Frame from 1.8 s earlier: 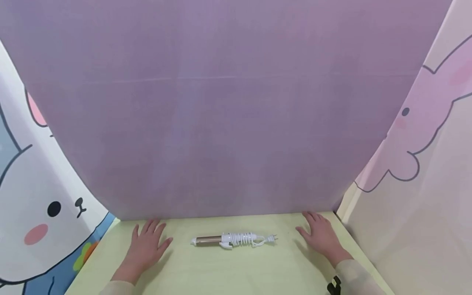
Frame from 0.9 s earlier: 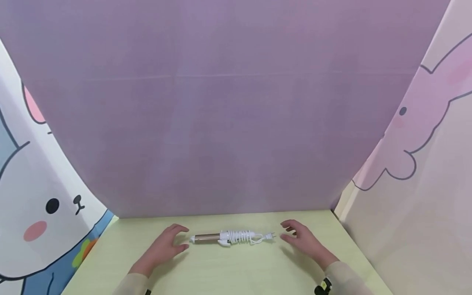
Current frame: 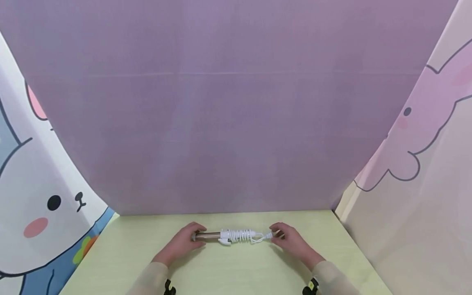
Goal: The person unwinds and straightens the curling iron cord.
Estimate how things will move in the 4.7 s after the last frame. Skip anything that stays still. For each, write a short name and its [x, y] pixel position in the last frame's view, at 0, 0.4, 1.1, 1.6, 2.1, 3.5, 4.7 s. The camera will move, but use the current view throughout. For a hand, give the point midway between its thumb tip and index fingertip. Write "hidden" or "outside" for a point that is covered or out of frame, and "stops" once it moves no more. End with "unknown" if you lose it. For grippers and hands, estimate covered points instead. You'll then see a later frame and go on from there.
left hand: [204, 238] [206, 239] [209, 240] [209, 238] [209, 234] stops

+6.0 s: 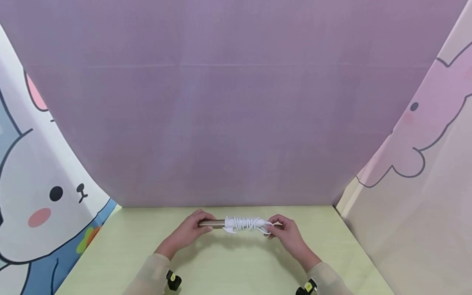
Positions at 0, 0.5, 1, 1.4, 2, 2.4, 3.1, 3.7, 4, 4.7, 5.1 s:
white and rose-gold curling iron with cord: [232, 224] [231, 223] [229, 219] [228, 219] [228, 221] [229, 227] [226, 223] [223, 217] [224, 221] [226, 227] [226, 227]
right hand: [265, 227] [262, 229] [261, 233] [262, 233] [266, 223] [272, 215] [271, 224] [264, 237] [264, 232] [271, 216] [275, 217]

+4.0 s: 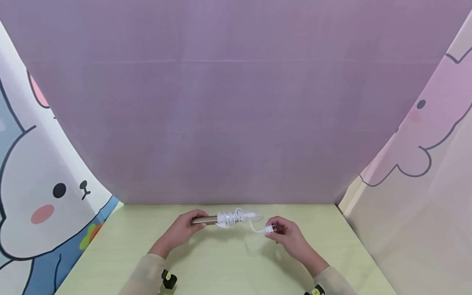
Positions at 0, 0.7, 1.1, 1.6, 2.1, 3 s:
right hand: [265, 231] [272, 215] [277, 215] [277, 225] [276, 236] [277, 237]

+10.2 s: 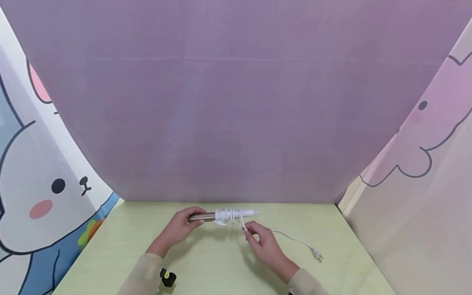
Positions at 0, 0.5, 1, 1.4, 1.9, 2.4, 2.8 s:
right hand: [242, 233] [251, 214] [258, 209] [259, 216] [253, 229] [247, 230] [253, 213]

